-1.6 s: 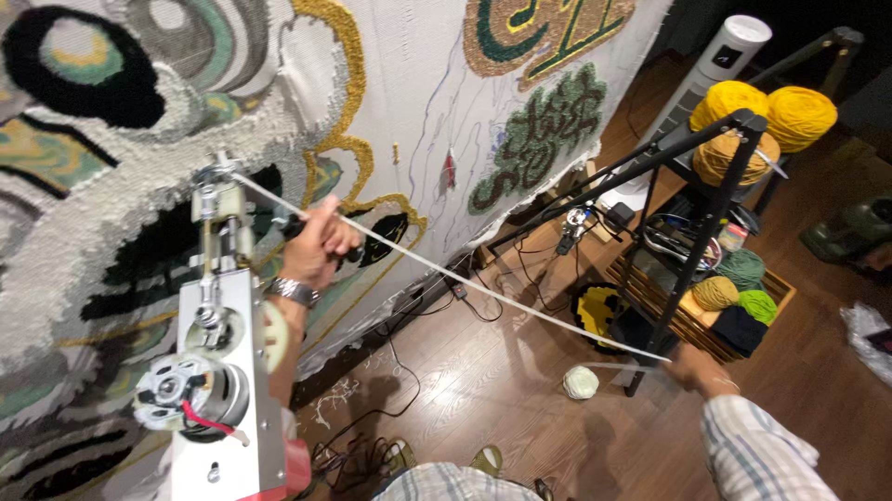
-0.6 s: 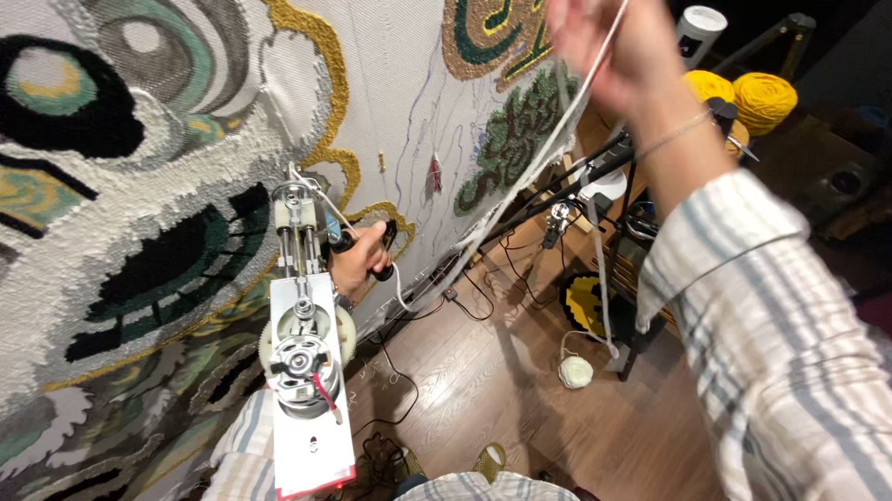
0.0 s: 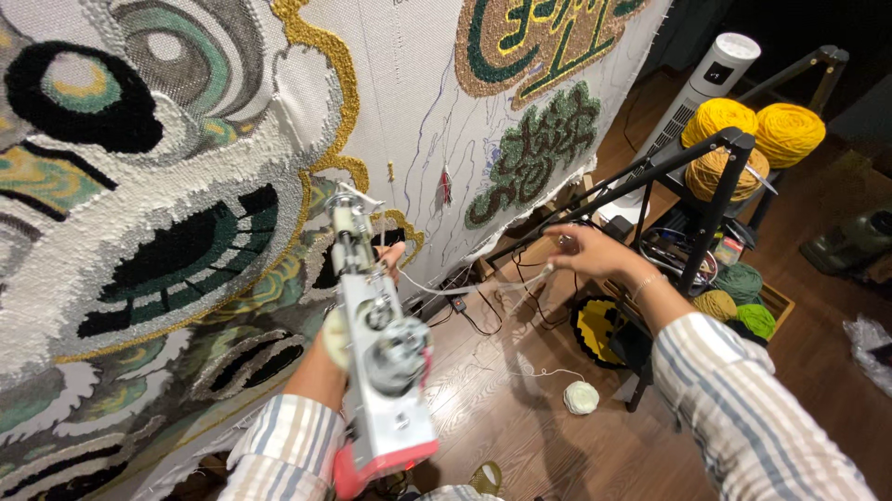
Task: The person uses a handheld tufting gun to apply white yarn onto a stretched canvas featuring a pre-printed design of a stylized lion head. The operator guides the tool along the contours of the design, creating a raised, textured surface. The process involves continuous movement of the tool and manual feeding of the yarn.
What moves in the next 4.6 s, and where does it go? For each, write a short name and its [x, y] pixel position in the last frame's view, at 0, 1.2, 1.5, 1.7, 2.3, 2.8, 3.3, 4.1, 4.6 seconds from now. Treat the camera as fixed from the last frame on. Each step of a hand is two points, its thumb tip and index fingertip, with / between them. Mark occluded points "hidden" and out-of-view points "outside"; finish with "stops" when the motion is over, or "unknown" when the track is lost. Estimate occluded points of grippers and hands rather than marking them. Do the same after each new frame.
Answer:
tufting gun with red handle: [374, 334] [493, 268] [504, 250] [502, 253] [503, 242] [496, 246] [481, 240] [428, 229] [420, 224]
white yarn strand: [481, 287] [394, 189] [386, 182] [390, 184] [383, 176] [374, 180] [366, 172] [328, 348] [333, 347]
left hand: [401, 259]/[391, 275] [398, 243]/[396, 249] [393, 234]/[392, 257] [397, 231]/[387, 256] [397, 256]/[405, 253] [398, 254]/[396, 277] [387, 243]/[386, 269] [347, 232]/[343, 248] [343, 228]/[337, 245]
right hand: [550, 264]/[545, 234] [554, 336]/[532, 303] [549, 299]/[520, 297] [534, 306]/[512, 312] [530, 295]/[519, 301] [525, 299]/[522, 291] [501, 296]/[494, 298] [443, 278]/[456, 276] [432, 272]/[445, 272]

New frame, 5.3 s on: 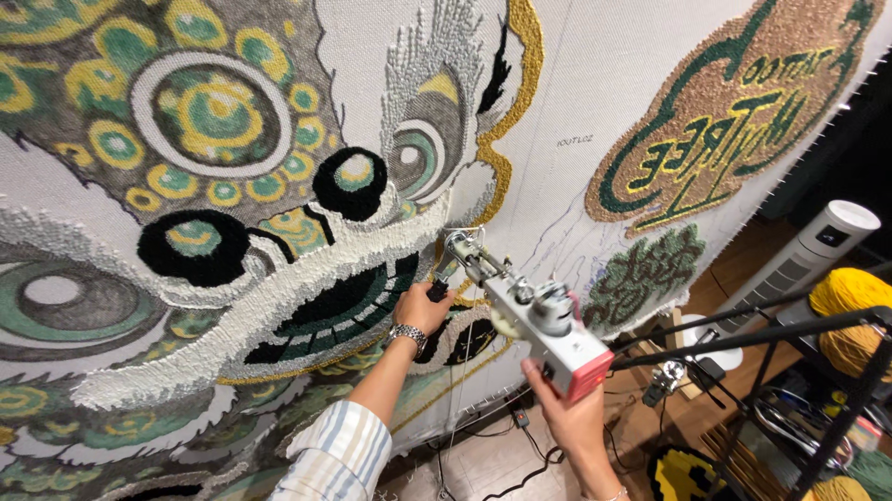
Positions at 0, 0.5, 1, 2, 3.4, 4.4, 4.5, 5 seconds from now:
tufting gun with red handle: [532, 316] [526, 316] [523, 307] [528, 292] [543, 269] [657, 298] [654, 300] [609, 322]
white yarn strand: [453, 390] [453, 377] [456, 370] [487, 405] [525, 414] [550, 361] [542, 365] [514, 386]
left hand: [454, 293]/[441, 296] [448, 282]/[434, 298] [448, 271]/[433, 287] [451, 257]/[434, 273] [459, 235]/[442, 261] [552, 284]/[547, 289] [554, 289]/[549, 291] [527, 324]/[523, 328]
right hand: [528, 363]/[555, 342] [519, 366]/[522, 380] [518, 354]/[522, 373] [524, 345]/[526, 360] [539, 331]/[543, 341] [690, 381]/[668, 368] [684, 384]/[657, 368] [635, 392]/[613, 386]

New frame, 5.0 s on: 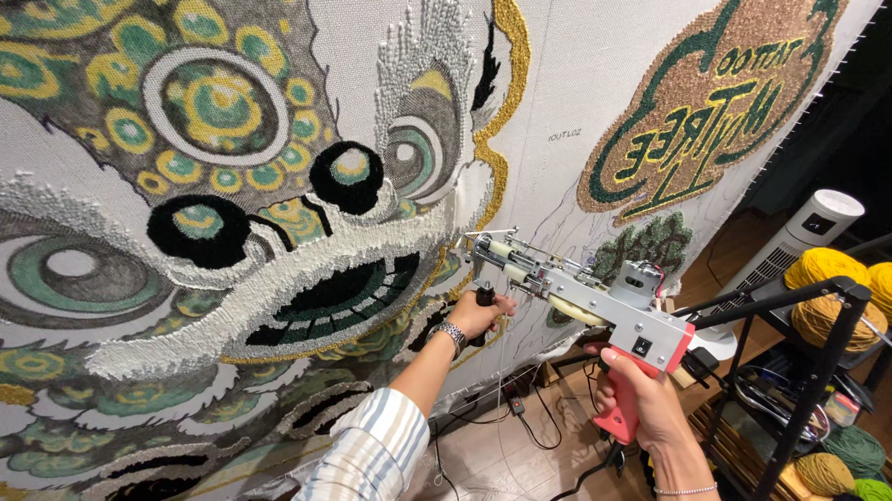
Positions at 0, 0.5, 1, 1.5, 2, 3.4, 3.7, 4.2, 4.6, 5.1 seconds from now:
tufting gun with red handle: [587, 296] [575, 293] [575, 292] [567, 287] [518, 276] [522, 265] [523, 262] [527, 256] [529, 250] [530, 247]
white yarn strand: [502, 362] [492, 362] [490, 362] [484, 357] [486, 335] [466, 327] [466, 327] [466, 320] stops
left hand: [513, 303]/[510, 308] [500, 307]/[500, 310] [499, 307]/[496, 312] [493, 305]/[491, 306] [462, 266]/[447, 281] [454, 241]/[443, 262] [453, 240]/[443, 256] [456, 233]/[447, 252] stops
right hand: [607, 355]/[589, 352] [592, 347]/[576, 346] [592, 344]/[575, 344] [578, 334]/[563, 336] [517, 323]/[523, 334] [516, 313]/[521, 324] [517, 309]/[521, 320] [520, 305]/[526, 317] [522, 301]/[527, 311] [522, 298]/[527, 309]

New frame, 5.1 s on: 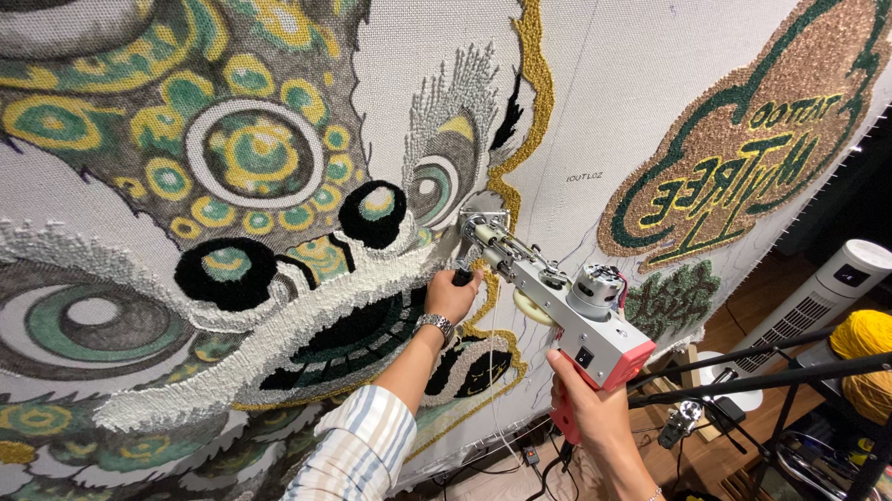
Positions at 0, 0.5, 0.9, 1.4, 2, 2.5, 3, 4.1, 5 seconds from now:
tufting gun with red handle: [559, 299] [563, 288] [578, 291] [649, 310] [648, 348] [611, 352] [594, 339] [550, 320] [563, 298]
white yarn strand: [492, 365] [503, 357] [511, 354] [526, 391] [534, 417] [497, 420] [497, 412] [503, 386] [520, 360]
left hand: [482, 273]/[468, 294] [483, 263]/[470, 285] [509, 274]/[497, 282] [551, 295]/[558, 303] [545, 337]/[550, 341] [521, 361]/[517, 363] [512, 354]/[502, 356] [484, 299]/[480, 307] [487, 276]/[480, 294]
right hand: [553, 357]/[557, 369] [557, 349]/[561, 360] [581, 353]/[582, 356] [681, 387]/[678, 380] [678, 424]/[653, 413] [632, 414]/[612, 411] [616, 398]/[596, 398] [551, 375]/[556, 382] [562, 356]/[566, 365]

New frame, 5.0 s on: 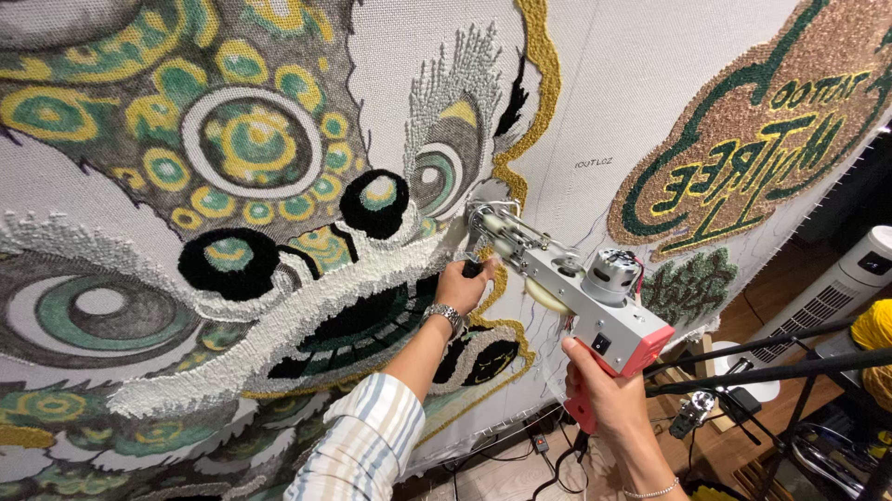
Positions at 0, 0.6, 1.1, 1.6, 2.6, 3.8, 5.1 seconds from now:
tufting gun with red handle: [570, 285] [580, 272] [602, 276] [682, 303] [624, 339] [617, 334] [559, 316]
white yarn strand: [527, 348] [556, 355] [536, 347] [559, 376] [519, 406] [519, 402] [504, 369]
left hand: [494, 264]/[487, 282] [500, 249]/[490, 270] [523, 261]/[516, 249] [568, 286]/[572, 288] [531, 339]/[538, 342] [529, 331]/[536, 330] [496, 295]/[496, 302]
right hand: [569, 344]/[573, 352] [578, 331]/[582, 341] [607, 340]/[610, 342] [718, 388]/[691, 369] [650, 405]/[635, 401] [640, 395]/[619, 393] [559, 370]/[559, 380]

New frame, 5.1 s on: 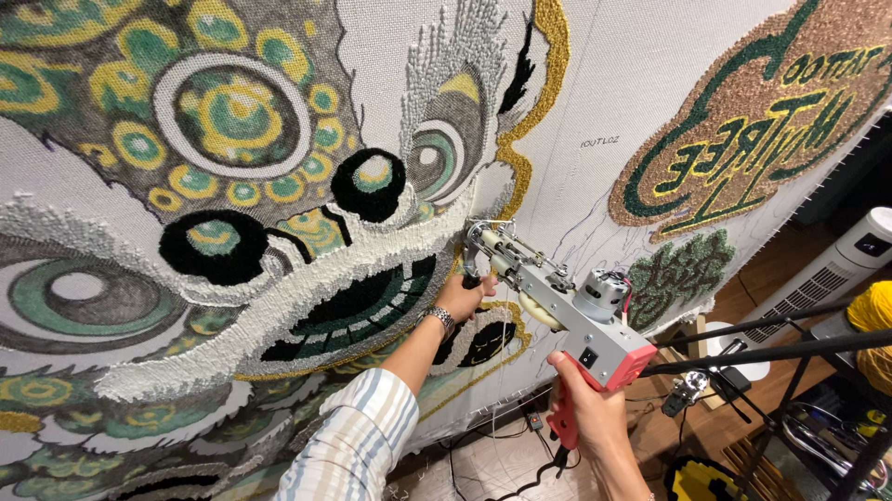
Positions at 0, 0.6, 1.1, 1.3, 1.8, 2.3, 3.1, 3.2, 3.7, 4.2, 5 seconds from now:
tufting gun with red handle: [557, 302] [565, 292] [565, 285] [569, 281] [572, 275] [578, 265] [589, 252] [597, 254] [665, 279] [696, 307] [629, 299]
white yarn strand: [500, 355] [527, 345] [524, 344] [520, 343] [514, 333] [541, 322] [529, 326] [549, 326] [545, 352] [573, 374] [540, 391]
left hand: [493, 280]/[493, 286] [498, 265]/[495, 279] [497, 261]/[499, 269] [499, 255]/[500, 263] [503, 248]/[502, 267] [502, 239]/[502, 256] [510, 221]/[508, 240] [514, 231]/[515, 226] [565, 265]/[560, 263] [583, 293]/[580, 298] [533, 333]/[535, 342]
right hand: [557, 358]/[556, 368] [560, 348]/[562, 360] [562, 341]/[567, 350] [565, 339]/[571, 348] [569, 335]/[575, 347] [577, 327]/[581, 339] [590, 316]/[589, 324] [598, 319]/[597, 324] [697, 364]/[667, 345] [743, 392]/[718, 391] [549, 439]/[560, 441]

